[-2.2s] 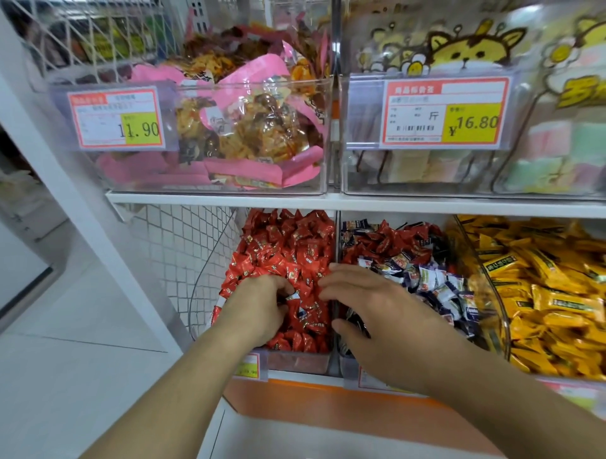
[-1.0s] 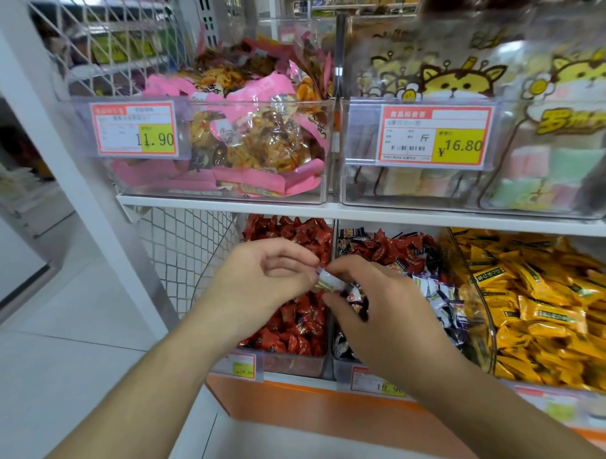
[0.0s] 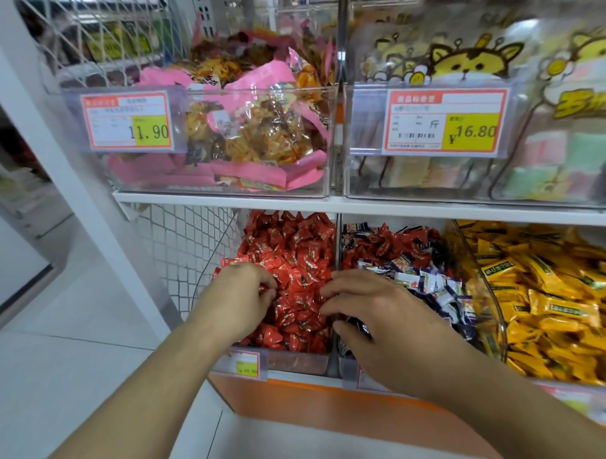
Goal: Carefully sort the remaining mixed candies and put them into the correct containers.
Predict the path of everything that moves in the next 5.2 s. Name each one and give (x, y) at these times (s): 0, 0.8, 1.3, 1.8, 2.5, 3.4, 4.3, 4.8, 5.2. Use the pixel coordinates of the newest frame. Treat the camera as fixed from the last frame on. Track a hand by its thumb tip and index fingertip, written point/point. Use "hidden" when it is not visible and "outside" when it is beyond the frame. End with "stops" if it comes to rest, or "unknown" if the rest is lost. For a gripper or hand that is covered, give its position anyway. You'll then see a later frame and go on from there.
white and navy wrapped candy: hidden hidden hidden (298, 322) (298, 322) (304, 319) (417, 274) hidden hidden
left hand: (272, 288)/(279, 283) (284, 315)/(301, 281) (298, 314)/(315, 317) (291, 315)/(309, 297) (286, 293)/(292, 280) (300, 329)/(313, 314) (310, 287)/(312, 284) (285, 305)/(304, 306) (291, 315)/(307, 308)
right hand: (339, 318)/(319, 311) (340, 320)/(320, 312) (343, 324)/(321, 318) (342, 324)/(320, 318) (340, 323)/(318, 315) (343, 328)/(319, 319) (401, 279)/(393, 269) (340, 323)/(321, 318) (342, 325)/(321, 318)

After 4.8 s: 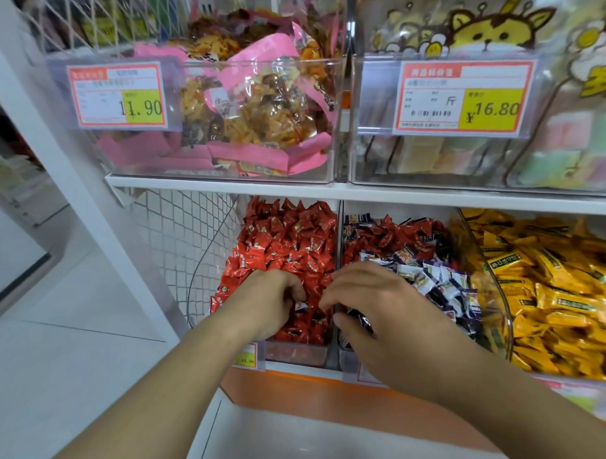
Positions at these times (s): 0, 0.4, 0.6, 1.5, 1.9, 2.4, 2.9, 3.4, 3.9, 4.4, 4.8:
white and navy wrapped candy: (300, 307) (302, 307) (301, 311) (353, 282) hidden hidden hidden hidden hidden hidden hidden
left hand: (284, 296)/(304, 298) (291, 307)/(307, 300) (292, 315)/(305, 305) (330, 288)/(332, 254) (316, 324)/(319, 299) (304, 307)/(309, 305) (301, 300)/(312, 295) (300, 304)/(307, 314) (305, 258)/(312, 263) (289, 319)/(297, 296) (281, 329)/(292, 317)
right hand: (342, 315)/(322, 310) (344, 317)/(322, 310) (343, 317)/(322, 311) (344, 302)/(330, 272) (374, 295)/(354, 262) (349, 311)/(328, 291) (353, 312)/(331, 292) (356, 312)/(333, 291) (336, 306)/(336, 251) (368, 292)/(353, 242) (343, 308)/(320, 274)

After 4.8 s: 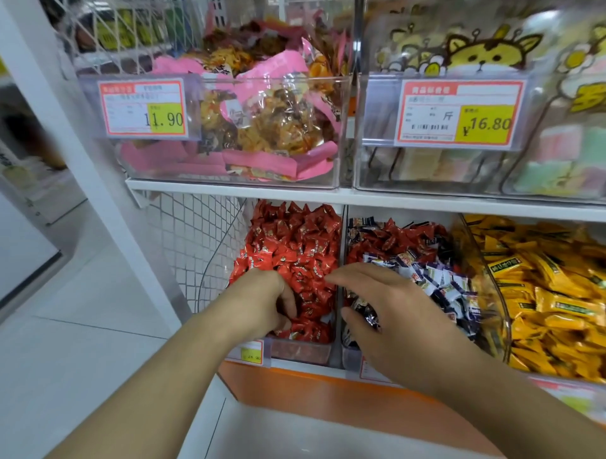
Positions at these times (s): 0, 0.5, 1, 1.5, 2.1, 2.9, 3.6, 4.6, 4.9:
white and navy wrapped candy: hidden (295, 336) (296, 320) (298, 303) (381, 257) hidden hidden hidden hidden
left hand: (287, 328)/(297, 316) (291, 290)/(298, 285) (301, 337)/(304, 328) (297, 292)/(300, 293) (315, 265)/(317, 258) (304, 308)/(311, 293) (286, 303)/(294, 265) (250, 289)/(256, 250) (231, 310)/(229, 252)
right hand: (347, 307)/(325, 275) (349, 308)/(327, 276) (353, 307)/(328, 279) (353, 305)/(330, 273) (379, 268)/(377, 255) (352, 300)/(337, 275) (355, 300)/(337, 272) (334, 299)/(320, 267) (249, 314)/(221, 286)

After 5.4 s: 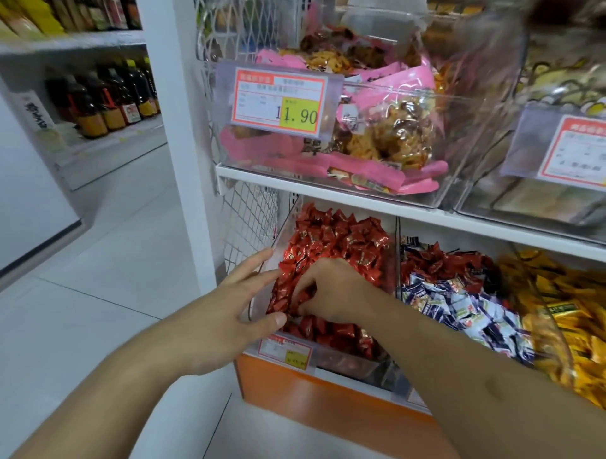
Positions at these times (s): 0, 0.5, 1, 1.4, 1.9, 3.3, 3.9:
left hand: (286, 314)/(287, 263) (287, 314)/(290, 266) (288, 313)/(289, 267) (291, 313)/(291, 266) (291, 313)/(291, 265) (278, 335)/(277, 268) (282, 333)/(279, 271)
right hand: (298, 311)/(293, 304) (342, 274)/(320, 260) (318, 312)/(295, 298) (321, 308)/(307, 312) (475, 290)/(466, 292) (297, 320)/(279, 312) (360, 270)/(360, 278)

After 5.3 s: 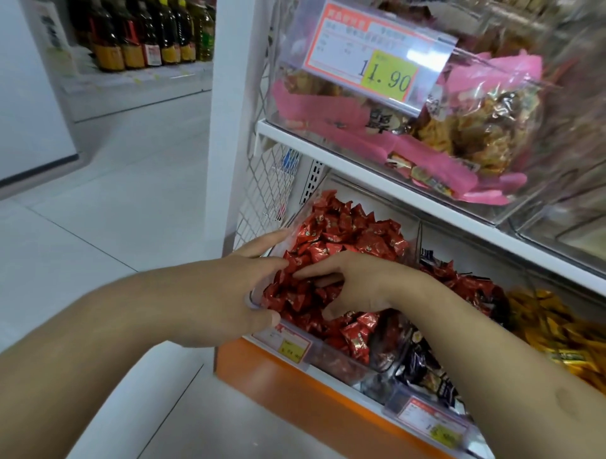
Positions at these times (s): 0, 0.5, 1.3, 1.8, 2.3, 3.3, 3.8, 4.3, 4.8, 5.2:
left hand: (287, 313)/(298, 253) (278, 325)/(307, 270) (290, 331)/(306, 261) (290, 334)/(307, 268) (292, 340)/(307, 273) (294, 339)/(333, 288) (299, 324)/(317, 265) (372, 338)/(382, 289) (342, 289)/(353, 280) (344, 300)/(355, 285)
right hand: (325, 318)/(293, 273) (311, 309)/(279, 282) (333, 312)/(283, 284) (308, 342)/(270, 325) (318, 319)/(305, 308) (348, 320)/(296, 297) (358, 294)/(343, 267) (410, 313)/(397, 300) (411, 313)/(400, 306) (409, 311)/(400, 307)

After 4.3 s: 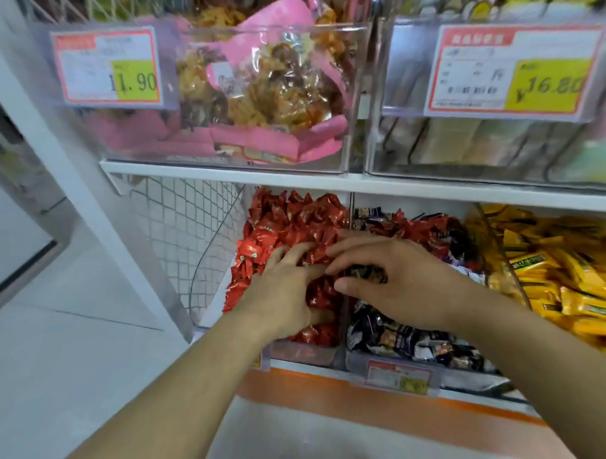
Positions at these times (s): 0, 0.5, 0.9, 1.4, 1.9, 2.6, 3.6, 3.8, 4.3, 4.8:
left hand: (332, 315)/(332, 264) (284, 280)/(289, 268) (284, 290)/(288, 273) (325, 343)/(331, 295) (294, 284)/(293, 275) (321, 313)/(312, 242) (340, 258)/(341, 208) (333, 267)/(336, 234) (300, 299)/(311, 273) (332, 237)/(329, 200)
right hand: (337, 282)/(325, 273) (338, 282)/(328, 278) (336, 280)/(328, 279) (334, 280)/(324, 286) (333, 278)/(326, 282) (332, 286)/(326, 289) (332, 284)/(327, 248) stops

